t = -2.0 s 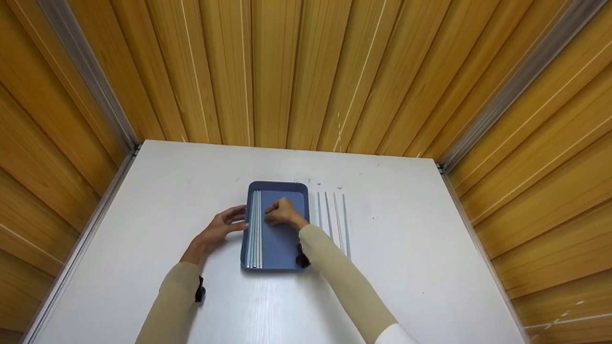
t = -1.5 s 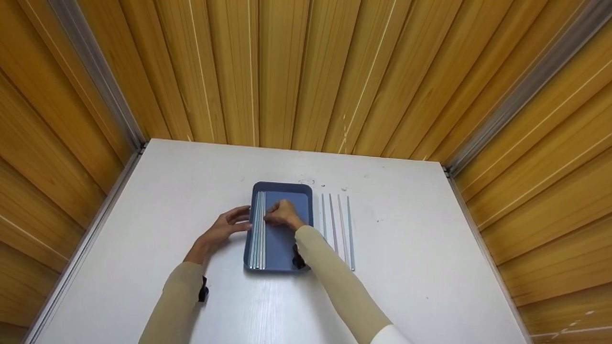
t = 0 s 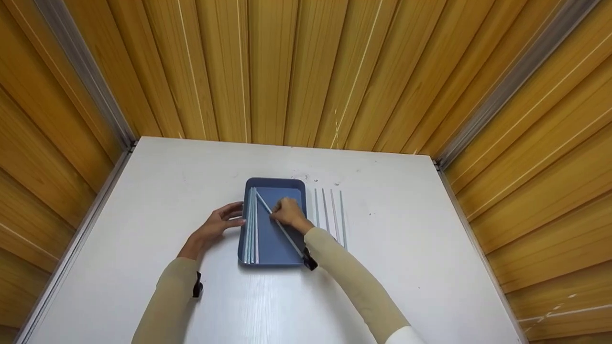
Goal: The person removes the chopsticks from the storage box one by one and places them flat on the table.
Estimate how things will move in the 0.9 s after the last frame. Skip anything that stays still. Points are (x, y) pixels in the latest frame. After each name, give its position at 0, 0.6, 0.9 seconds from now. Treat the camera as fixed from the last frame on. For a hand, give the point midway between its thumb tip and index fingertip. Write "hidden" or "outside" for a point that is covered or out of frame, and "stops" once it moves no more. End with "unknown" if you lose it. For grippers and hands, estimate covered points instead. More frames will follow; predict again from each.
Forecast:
right hand: (277, 218) (278, 210) (283, 206)

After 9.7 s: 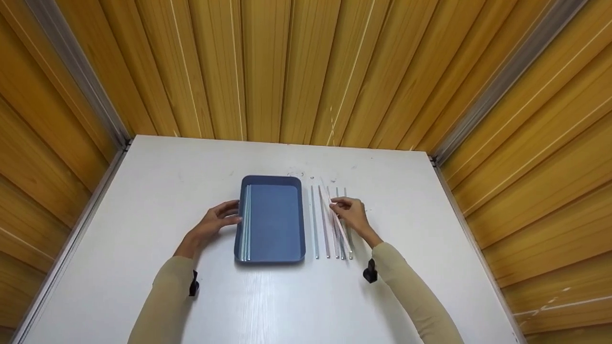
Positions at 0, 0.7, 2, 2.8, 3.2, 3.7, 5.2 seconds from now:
pink chopstick: (337, 215) (358, 222) (359, 223) (354, 225) stops
right hand: (336, 206) (361, 214) (363, 216) (362, 205) (331, 192) (290, 195) (257, 211)

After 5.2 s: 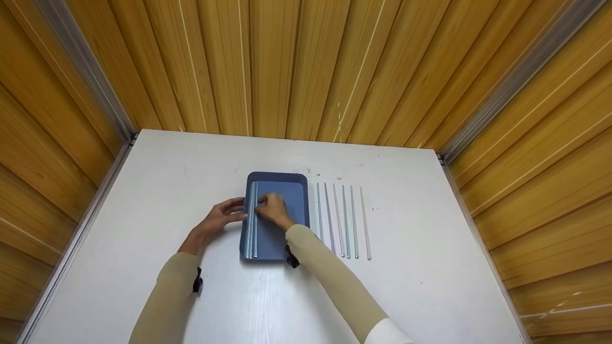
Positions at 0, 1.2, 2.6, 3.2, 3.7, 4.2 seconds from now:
light blue chopstick: (256, 220) (279, 213) (309, 211) (331, 209) (353, 212) (369, 218)
right hand: (263, 208) (278, 205) (307, 202) (331, 198) (354, 201) (371, 205)

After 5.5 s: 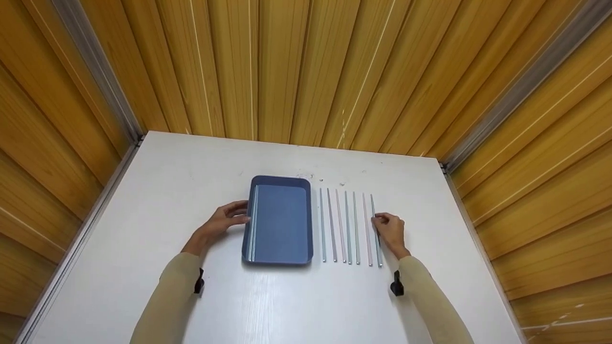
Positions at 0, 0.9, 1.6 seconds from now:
right hand: (380, 220) (383, 219) (339, 192)

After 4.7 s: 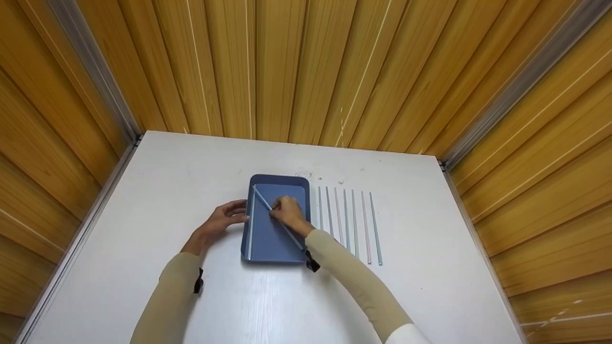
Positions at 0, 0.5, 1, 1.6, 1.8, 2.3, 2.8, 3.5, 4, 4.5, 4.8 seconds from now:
light blue chopstick: (278, 219) (284, 215) (292, 211) (315, 207) (327, 207) (356, 208) (379, 217) (385, 228) stops
right hand: (277, 213) (283, 209) (289, 205) (310, 200) (324, 199) (356, 202) (380, 209) (389, 220) (389, 222) (392, 215) (382, 201)

